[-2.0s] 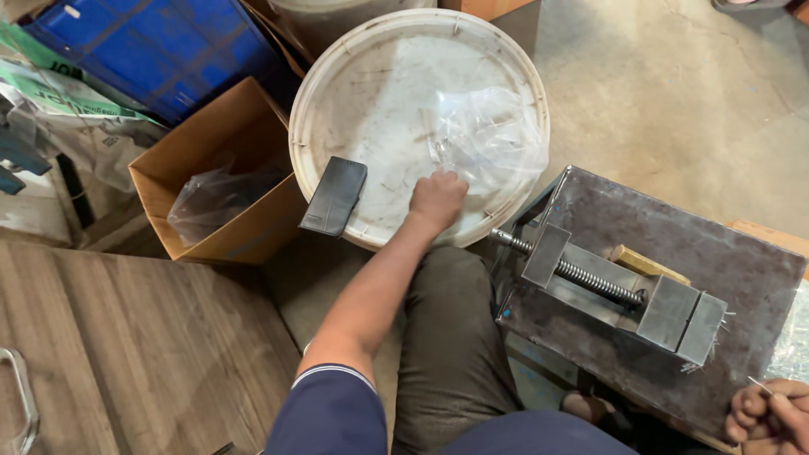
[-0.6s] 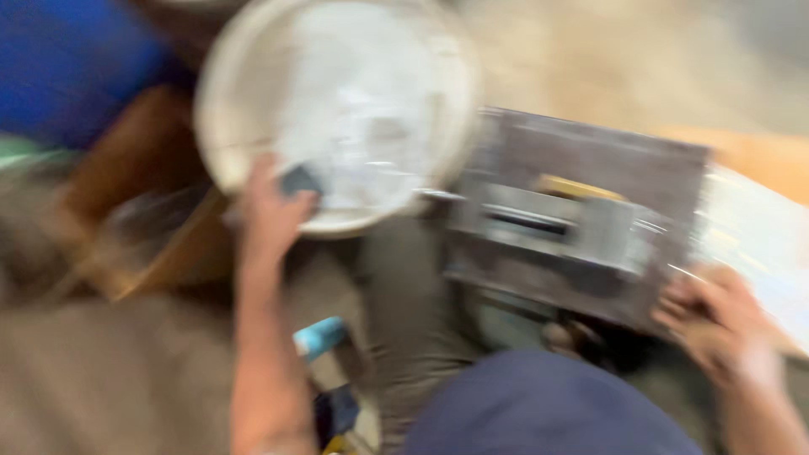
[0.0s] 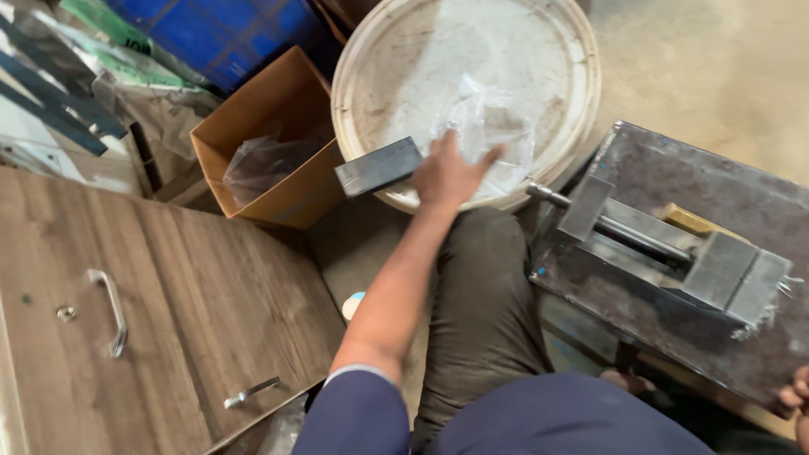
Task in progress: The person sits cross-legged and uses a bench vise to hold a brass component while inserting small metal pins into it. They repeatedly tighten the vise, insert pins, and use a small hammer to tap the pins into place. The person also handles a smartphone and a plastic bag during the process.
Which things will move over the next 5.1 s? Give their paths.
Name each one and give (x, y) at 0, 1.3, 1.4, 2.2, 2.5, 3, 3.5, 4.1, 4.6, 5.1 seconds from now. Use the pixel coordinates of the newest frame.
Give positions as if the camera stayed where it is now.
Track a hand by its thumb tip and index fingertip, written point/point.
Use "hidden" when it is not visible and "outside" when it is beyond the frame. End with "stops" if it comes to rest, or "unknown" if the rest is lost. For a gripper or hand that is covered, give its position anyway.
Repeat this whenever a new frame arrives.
black smartphone: (379, 167) (424, 129) (421, 130) (468, 147) stops
small clear plastic bag: (487, 133) (495, 151) stops
steel vise screw with handle: (544, 193) (544, 193) (544, 193) (544, 193) (544, 193) (544, 193) (537, 191) (536, 188) (541, 186) (524, 188)
small metal pin: hidden outside outside hidden hidden hidden (771, 376) (736, 355) stops
left hand: (497, 156)/(450, 135) (430, 150)/(405, 121) (432, 149)/(409, 128) (740, 389)/(707, 392) (754, 395)/(723, 416) (725, 305)/(710, 224) (550, 149)/(543, 182) (536, 170)/(539, 154) (524, 201)/(522, 191) (514, 199)/(523, 178)
right hand: (779, 347)/(788, 362) (783, 352)/(782, 358) (788, 351)/(785, 356) (720, 400)/(703, 398) (712, 394)/(716, 383) (802, 314)/(808, 308) (799, 385)/(789, 375) (761, 363)/(753, 356) stops

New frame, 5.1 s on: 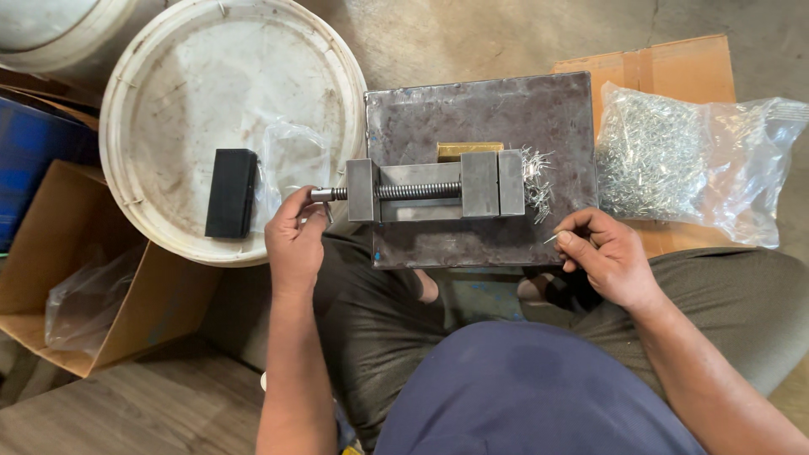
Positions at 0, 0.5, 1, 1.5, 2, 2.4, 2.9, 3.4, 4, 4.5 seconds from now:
small metal pin: (551, 239) (554, 237) (536, 182) (500, 175) (495, 173) hidden hidden hidden hidden hidden
left hand: (322, 209)/(318, 185) (334, 202)/(319, 177) (305, 190)/(310, 173) (316, 187)/(324, 176) (315, 190)/(317, 178) (305, 182)/(317, 172) (300, 185)/(303, 175) (400, 250)/(396, 256) (544, 268)/(539, 249) (516, 223)/(548, 231)
right hand: (565, 238)/(560, 232) (569, 234)/(565, 232) (550, 190)/(554, 183) (506, 176)/(509, 168) (522, 173)/(517, 161) (563, 164)/(563, 152) (544, 164)/(547, 159) (566, 189)/(566, 176) (546, 209)/(547, 203) (548, 237)/(553, 229)

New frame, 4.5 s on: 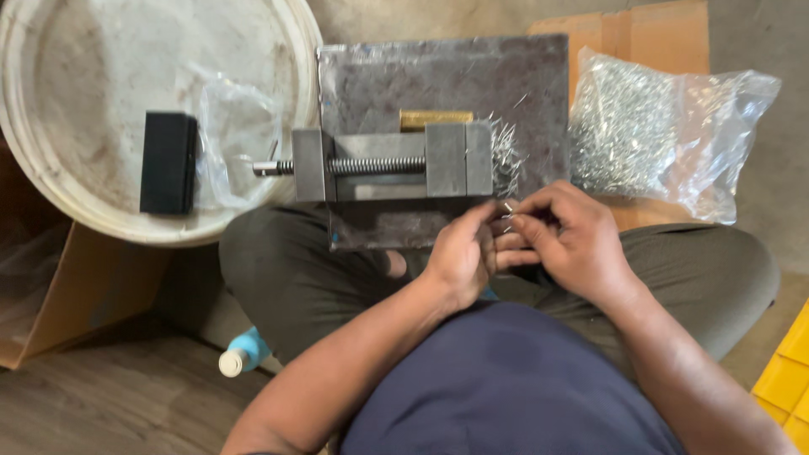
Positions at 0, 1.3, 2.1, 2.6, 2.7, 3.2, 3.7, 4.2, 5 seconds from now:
handful of small metal pins: (507, 217) (511, 214) (498, 215) (456, 140) (418, 94) (419, 79) (435, 78) (450, 97) (432, 111)
small metal pin: hidden hidden hidden (502, 164) (488, 153) (477, 135) (473, 134) hidden hidden
small metal pin: hidden hidden hidden hidden hidden hidden hidden (459, 93) (479, 142)
left hand: (486, 205)/(519, 212) (506, 214)/(510, 228) (489, 209)/(490, 228) (432, 134)/(442, 162) (398, 81)/(417, 112) (397, 71)/(416, 95) (415, 66)/(430, 91) (431, 86)/(451, 107) (382, 72)/(423, 70)
right hand: (520, 220)/(525, 211) (528, 222)/(523, 217) (510, 223)/(510, 218) (515, 170)/(518, 163) (494, 155)/(501, 146) (489, 133)/(493, 125) (481, 137)/(480, 111) (470, 93)/(475, 84) (486, 147)/(490, 133)

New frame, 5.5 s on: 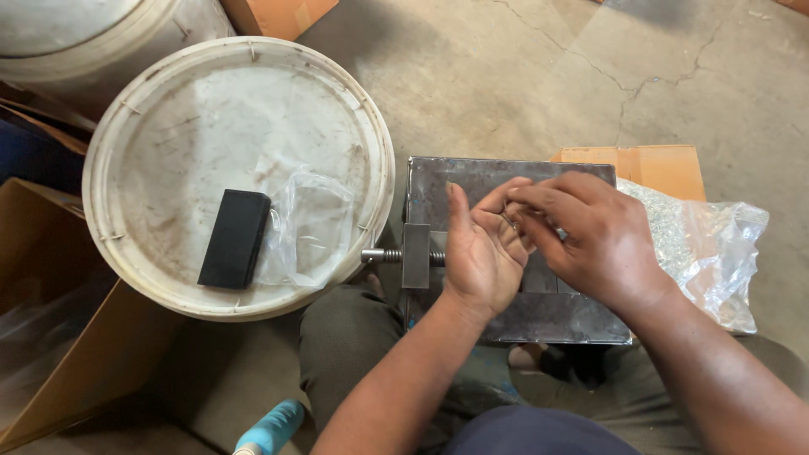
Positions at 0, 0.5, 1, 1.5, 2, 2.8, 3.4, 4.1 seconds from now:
handful of small metal pins: (512, 225) (514, 217) (514, 227) (489, 214) (489, 216) (490, 216) (499, 222) hidden
small metal pin: hidden hidden (525, 229) (556, 240) (557, 239) (553, 239) hidden hidden
left hand: (443, 185)/(526, 177) (455, 188)/(518, 182) (464, 192)/(524, 181) (436, 189)/(498, 176) (439, 192)/(501, 178) (441, 191)/(504, 178) (435, 194)/(512, 178) (529, 225)/(525, 226)
right hand: (519, 218)/(519, 196) (550, 220)/(551, 200) (540, 235)/(545, 219) (566, 251)/(570, 240) (566, 249)/(574, 236) (571, 240)/(568, 226) (515, 246)/(510, 223) (544, 243)/(549, 229)

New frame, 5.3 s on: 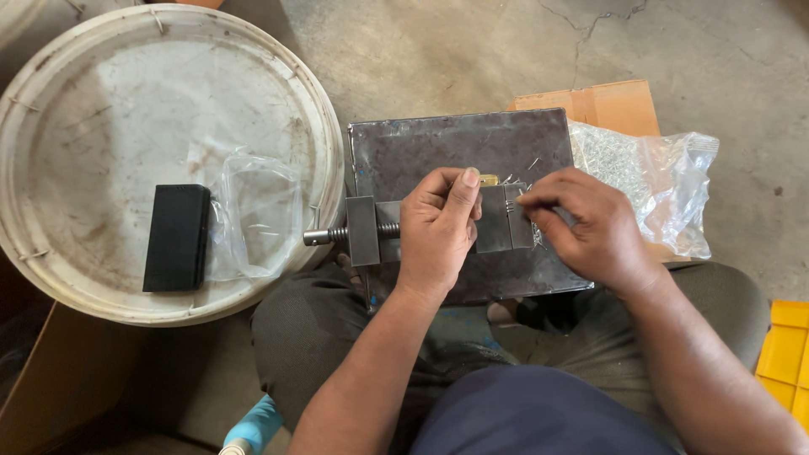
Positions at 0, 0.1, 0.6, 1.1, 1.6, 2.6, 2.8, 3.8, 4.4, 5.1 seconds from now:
left hand: (469, 174)/(479, 188) (469, 175)/(480, 188) (474, 173)/(486, 186) (478, 178)/(490, 190) (478, 175)/(489, 191) (484, 187)/(496, 201) (494, 186)/(502, 204) (407, 167)/(472, 167) (400, 168)/(481, 157) (486, 181)/(493, 183)
right hand: (533, 212)/(528, 198) (528, 213)/(524, 200) (530, 206)/(537, 192) (530, 205)/(538, 190) (528, 208)/(535, 189) (507, 203)/(511, 191) (524, 200)/(522, 191) (521, 202)/(518, 190) (461, 197)/(456, 170) (530, 175)/(522, 163)

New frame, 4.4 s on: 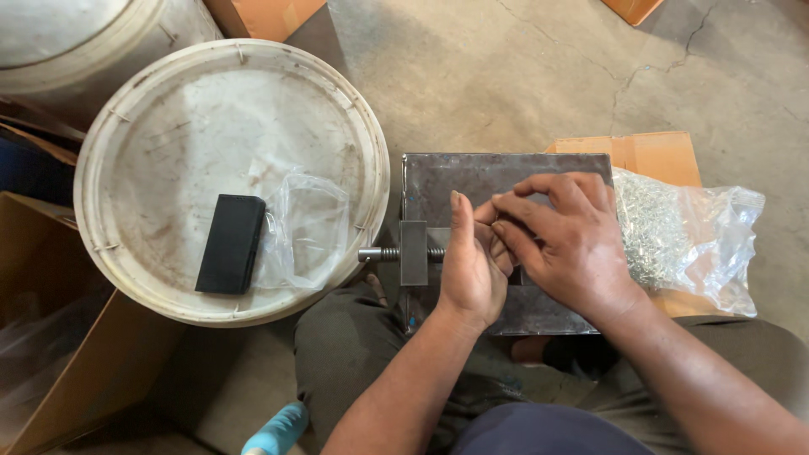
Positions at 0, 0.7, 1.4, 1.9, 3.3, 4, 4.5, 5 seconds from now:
steel vise screw with handle: (373, 254) (373, 254) (373, 254) (373, 254) (348, 240) (338, 247) (342, 255) (343, 256)
small metal pin: hidden (554, 213) (548, 216) (537, 215) (515, 211) (532, 223) (529, 239) (529, 239)
left hand: (450, 196)/(526, 193) (531, 215)/(537, 217) (522, 214)/(532, 223) (500, 205)/(506, 214) (322, 240)/(330, 220) (318, 254)/(343, 268) (324, 263)/(346, 283) (326, 278)/(345, 286)
right hand: (506, 227)/(504, 203) (573, 213)/(566, 201) (563, 224)/(566, 211) (548, 221)/(551, 209) (522, 213)/(527, 205) (545, 227)/(548, 219) (538, 240)/(540, 231) (558, 239)/(548, 223)

